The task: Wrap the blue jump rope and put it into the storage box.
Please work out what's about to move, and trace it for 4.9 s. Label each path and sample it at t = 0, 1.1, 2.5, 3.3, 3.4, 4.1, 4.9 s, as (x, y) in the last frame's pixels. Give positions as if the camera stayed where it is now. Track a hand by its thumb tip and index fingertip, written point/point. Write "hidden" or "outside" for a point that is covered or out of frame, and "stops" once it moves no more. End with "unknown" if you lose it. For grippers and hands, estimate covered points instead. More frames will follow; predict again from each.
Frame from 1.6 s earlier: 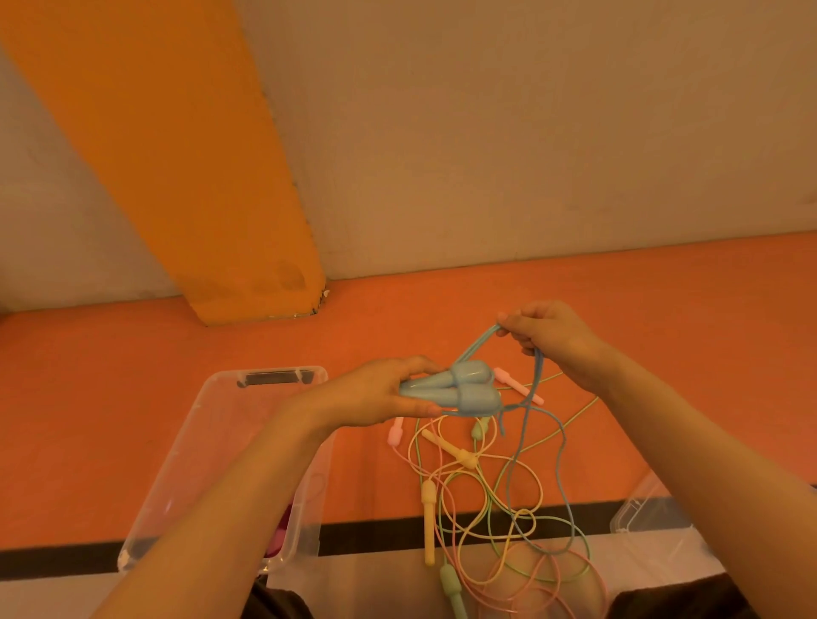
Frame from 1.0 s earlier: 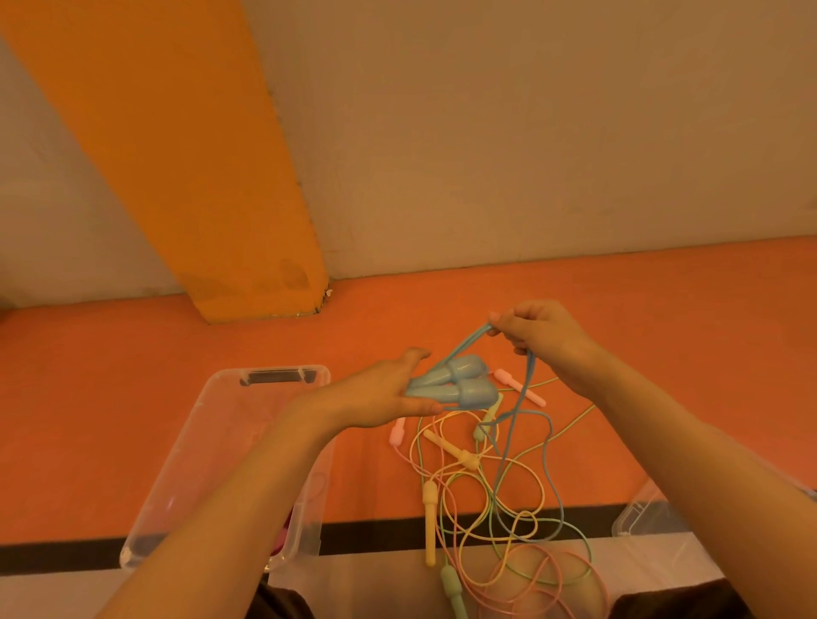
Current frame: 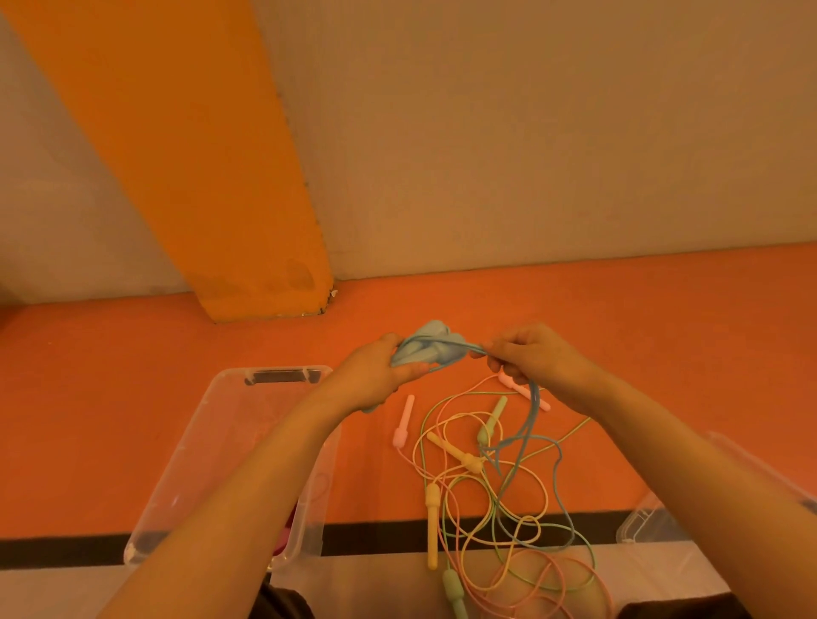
blue jump rope: (426, 347) (405, 343) (415, 323) (421, 329) (420, 329) (443, 339) (454, 380)
left hand: (426, 362)/(409, 349) (406, 350)/(392, 354) (415, 328)/(406, 331) (414, 336)/(413, 346) (411, 335)/(412, 345) (431, 349)/(439, 350) (436, 388)/(452, 378)
right hand: (482, 343)/(478, 363) (479, 400)/(468, 405) (473, 398)/(465, 414) (493, 406)/(492, 410) (495, 396)/(491, 399) (491, 388)/(485, 393) (506, 372)/(504, 368)

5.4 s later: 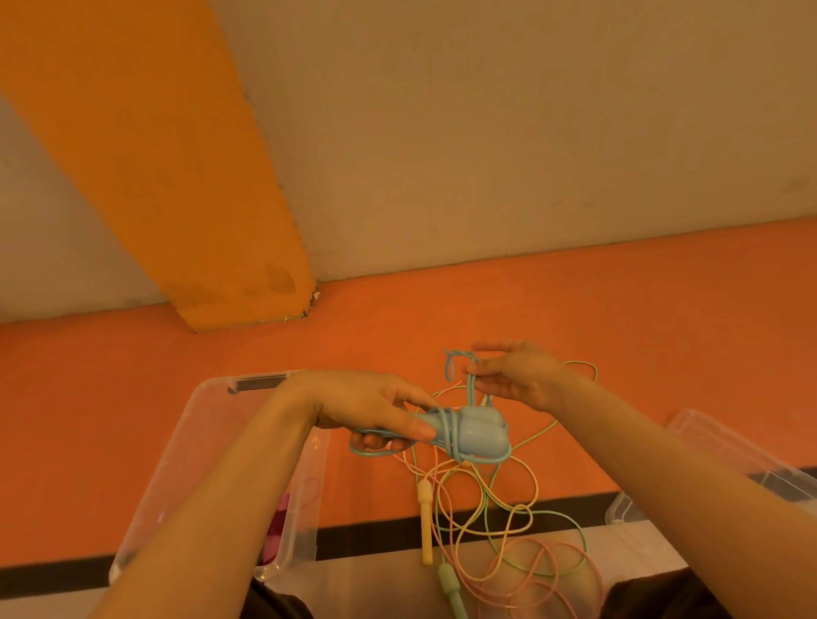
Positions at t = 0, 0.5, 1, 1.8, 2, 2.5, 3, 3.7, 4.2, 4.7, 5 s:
blue jump rope: (453, 431) (457, 445) (473, 455) (461, 426) (460, 452) (471, 455) (461, 430) (443, 403) (429, 388) (428, 373) (424, 369)
left hand: (432, 435)/(449, 434) (442, 446)/(444, 445) (452, 456)/(467, 460) (437, 433)/(442, 432) (433, 453)/(442, 453) (460, 451)/(438, 465) (454, 431)/(461, 395) (438, 405)/(445, 380) (423, 391)/(425, 353) (421, 378)/(421, 339) (417, 375)/(420, 337)
right hand: (465, 372)/(469, 348) (454, 367)/(461, 359) (455, 370)/(455, 347) (466, 384)/(472, 375) (467, 380)/(473, 371) (459, 347)/(462, 340) (440, 337)/(440, 330) (457, 351)/(457, 347) (460, 377)/(457, 372) (470, 393)/(455, 355) (461, 379)/(460, 381)

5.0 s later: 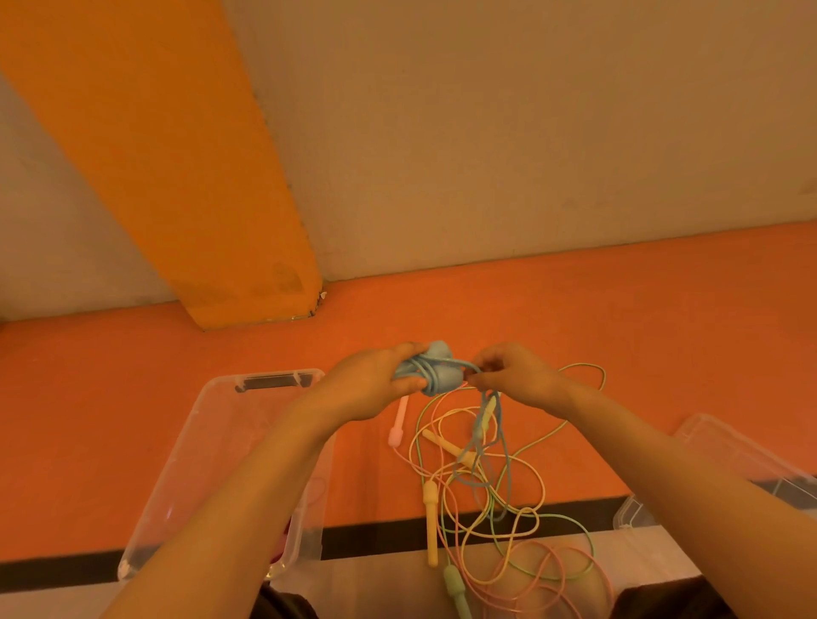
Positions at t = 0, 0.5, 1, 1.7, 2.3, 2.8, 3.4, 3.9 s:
blue jump rope: (431, 370) (414, 356) (409, 340) (389, 316) (381, 299) (407, 303) stops
left hand: (424, 376)/(427, 338) (409, 365)/(408, 322) (402, 348)/(412, 318) (383, 326)/(385, 294) (375, 311)/(372, 276) (403, 316)/(405, 280) (402, 315)/(403, 277) (395, 314)/(397, 276)
right hand: (469, 381)/(467, 382) (457, 388)/(458, 389) (452, 411)/(454, 409) (458, 392)/(450, 400) (495, 447)/(500, 446) (445, 403)/(444, 350) (483, 407)/(466, 407) (483, 399)/(470, 401)

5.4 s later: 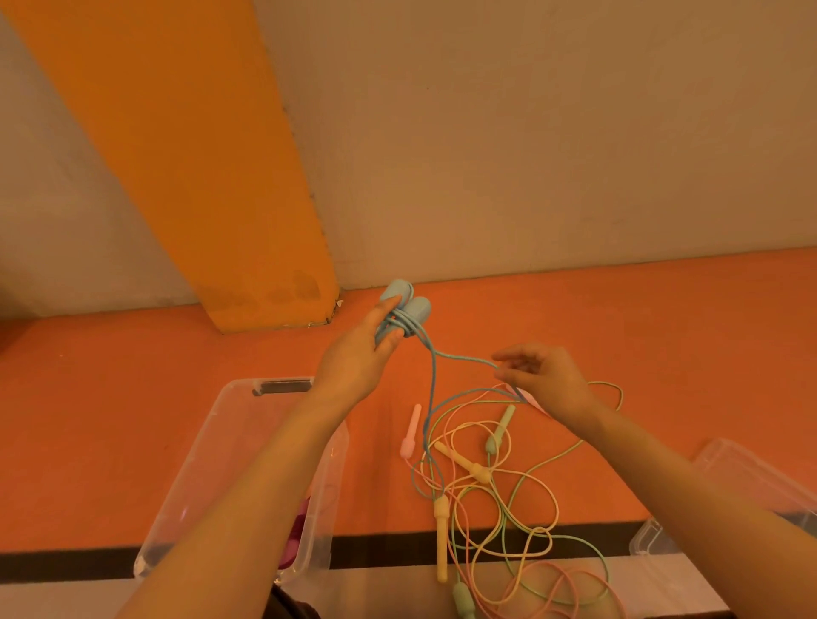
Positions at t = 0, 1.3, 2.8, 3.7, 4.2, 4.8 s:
blue jump rope: (402, 319) (417, 319) (459, 371) (468, 380) (464, 387) (465, 404)
left hand: (398, 328)/(396, 294) (411, 329)/(410, 294) (449, 383)/(467, 345) (456, 391)/(461, 355) (448, 394)/(466, 362) (447, 414)/(466, 382)
right hand: (494, 376)/(492, 360) (468, 374)/(462, 374) (510, 379)/(513, 377) (501, 407)/(502, 410) (514, 394)/(514, 395) (517, 387)/(514, 389)

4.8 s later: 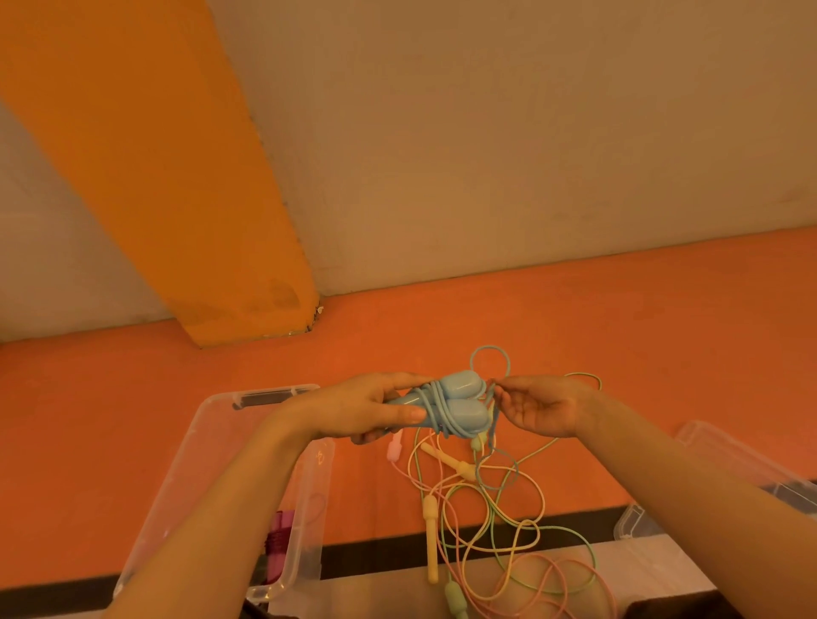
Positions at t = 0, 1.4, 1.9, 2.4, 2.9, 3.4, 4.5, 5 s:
blue jump rope: (442, 405) (486, 445) (478, 499) (457, 446) (415, 388) (405, 376) (382, 334) (407, 345)
left hand: (423, 415)/(441, 383) (456, 450)/(482, 407) (462, 495)/(473, 481) (446, 448)/(457, 410) (408, 394)/(408, 357) (400, 380)/(401, 339) (380, 343)/(367, 308) (403, 353)/(395, 314)
right hand: (493, 384)/(489, 386) (470, 389)/(472, 397) (467, 382)/(465, 377) (450, 372)/(449, 369) (461, 374)/(458, 369) (463, 405)/(455, 398) (466, 447)/(466, 454) (445, 415)/(451, 371)

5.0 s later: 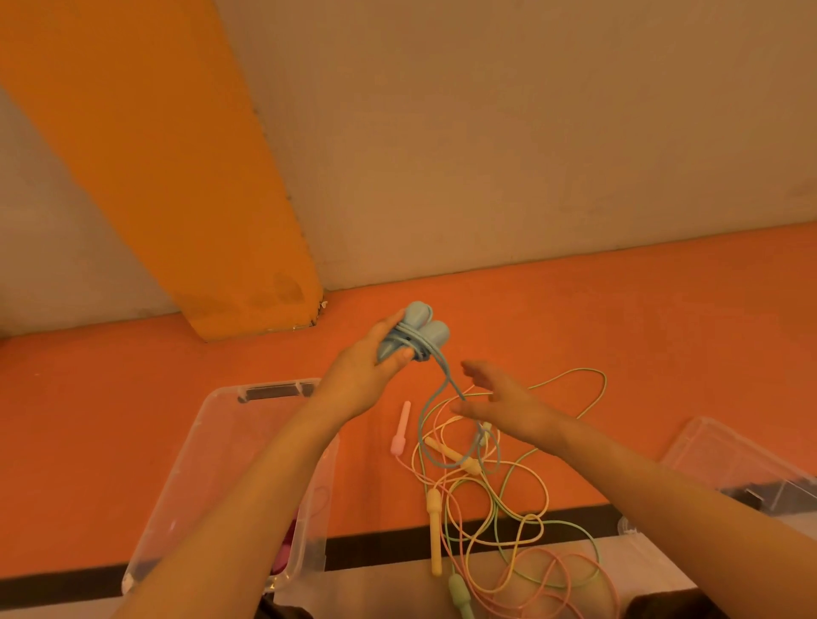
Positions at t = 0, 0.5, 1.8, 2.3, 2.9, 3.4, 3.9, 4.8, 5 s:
blue jump rope: (412, 338) (413, 338) (411, 337) (436, 353) (436, 358) (432, 358) (445, 386) (456, 426) (456, 428)
left hand: (408, 346)/(400, 308) (410, 346)/(402, 305) (412, 347)/(403, 307) (428, 364)/(431, 321) (428, 367)/(432, 324) (420, 366)/(429, 325) (429, 391)/(447, 350) (437, 427)/(465, 391) (433, 428)/(463, 392)
right hand: (450, 409)/(456, 365) (441, 410)/(439, 406) (457, 385)/(441, 407) (454, 385)/(439, 403) (455, 403)/(460, 394) (486, 383)/(483, 387) (489, 385)/(487, 387) (473, 377)/(468, 379) (475, 380)/(475, 377)

